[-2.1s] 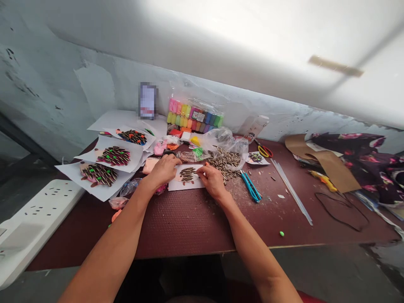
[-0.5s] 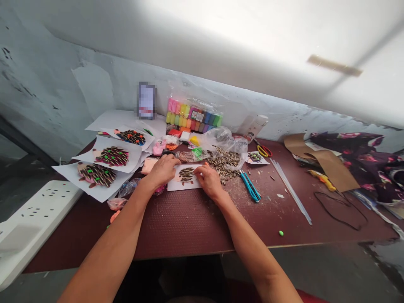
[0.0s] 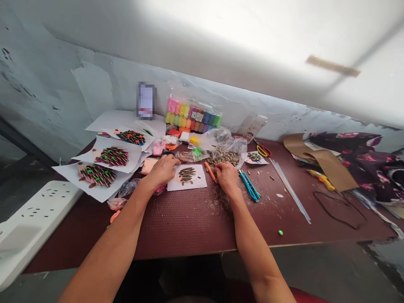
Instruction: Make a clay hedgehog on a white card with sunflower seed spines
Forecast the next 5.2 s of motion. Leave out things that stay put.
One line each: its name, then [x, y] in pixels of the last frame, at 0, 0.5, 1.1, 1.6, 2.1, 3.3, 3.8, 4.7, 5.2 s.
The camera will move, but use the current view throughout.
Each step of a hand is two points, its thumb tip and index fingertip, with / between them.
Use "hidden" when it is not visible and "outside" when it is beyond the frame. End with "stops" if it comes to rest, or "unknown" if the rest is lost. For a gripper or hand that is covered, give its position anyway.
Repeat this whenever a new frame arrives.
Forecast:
striped sunflower seed: hidden [209, 166] [197, 171] [194, 173] [195, 174] [193, 174] hidden hidden hidden
right hand: [215, 167]/[213, 168] [211, 168]/[209, 168] [201, 171]/[197, 172] [198, 174]/[195, 175] [199, 175]/[195, 176] [195, 174]/[192, 176] [198, 172]/[196, 173] [206, 160]/[207, 162] [203, 161]/[203, 162]

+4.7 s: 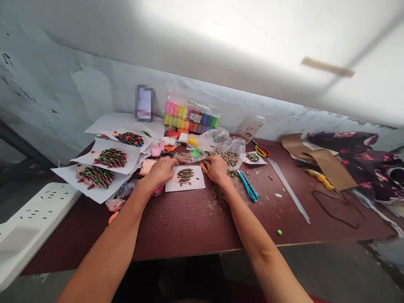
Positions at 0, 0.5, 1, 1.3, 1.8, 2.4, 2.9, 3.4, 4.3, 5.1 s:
right hand: [205, 161]/[205, 163] [202, 161]/[202, 162] [204, 161]/[203, 161] [204, 161]/[203, 161] [201, 171]/[198, 171] [200, 171]/[194, 171] [198, 171]/[192, 172] [197, 171]/[192, 173] [212, 165]/[209, 165] [211, 163]/[209, 163]

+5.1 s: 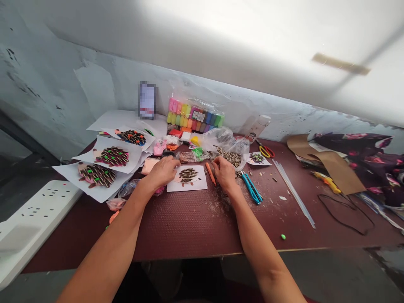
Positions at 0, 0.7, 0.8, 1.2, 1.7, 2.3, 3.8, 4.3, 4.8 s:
striped sunflower seed: hidden [205, 171] [204, 172] [201, 172] [198, 174] [198, 175] hidden hidden hidden
right hand: [214, 163]/[211, 163] [208, 172]/[206, 174] [209, 173]/[206, 174] [205, 171]/[202, 173] [203, 175]/[198, 175] [202, 176]/[198, 177] [214, 165]/[213, 167] [218, 165]/[218, 166] [214, 167]/[210, 165]

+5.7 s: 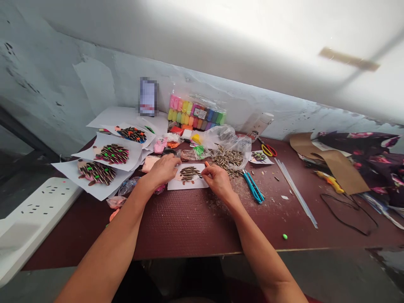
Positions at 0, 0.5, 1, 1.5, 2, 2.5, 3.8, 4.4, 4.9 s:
right hand: [205, 175]/[201, 176] [203, 175]/[200, 175] [203, 176]/[199, 177] [209, 170]/[205, 171] [221, 166]/[218, 166] [216, 163]/[216, 164] [202, 175]/[199, 176] stops

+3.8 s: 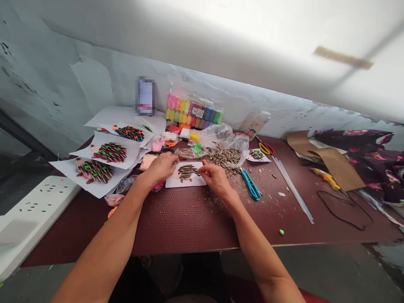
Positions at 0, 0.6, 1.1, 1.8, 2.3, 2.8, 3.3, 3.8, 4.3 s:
striped sunflower seed: hidden hidden hidden hidden hidden hidden hidden [205, 164] [197, 172]
right hand: [200, 173]/[197, 174] [200, 172]/[198, 174] [199, 172]/[196, 173] [197, 171]/[195, 174] [209, 164]/[208, 167] [215, 167]/[215, 168] [218, 165]/[217, 167] [206, 165]/[204, 165] [200, 172]/[198, 174]

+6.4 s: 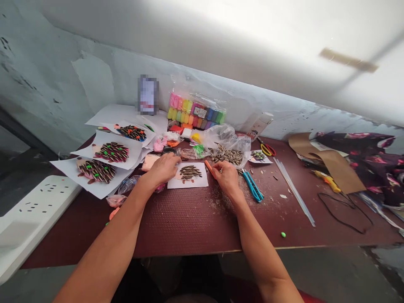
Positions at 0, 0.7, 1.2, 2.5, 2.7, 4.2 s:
right hand: [213, 167]/[212, 169] [206, 169]/[206, 169] [213, 163]/[211, 166] [197, 175]/[196, 177] [197, 174]/[196, 178] [222, 167]/[220, 167]

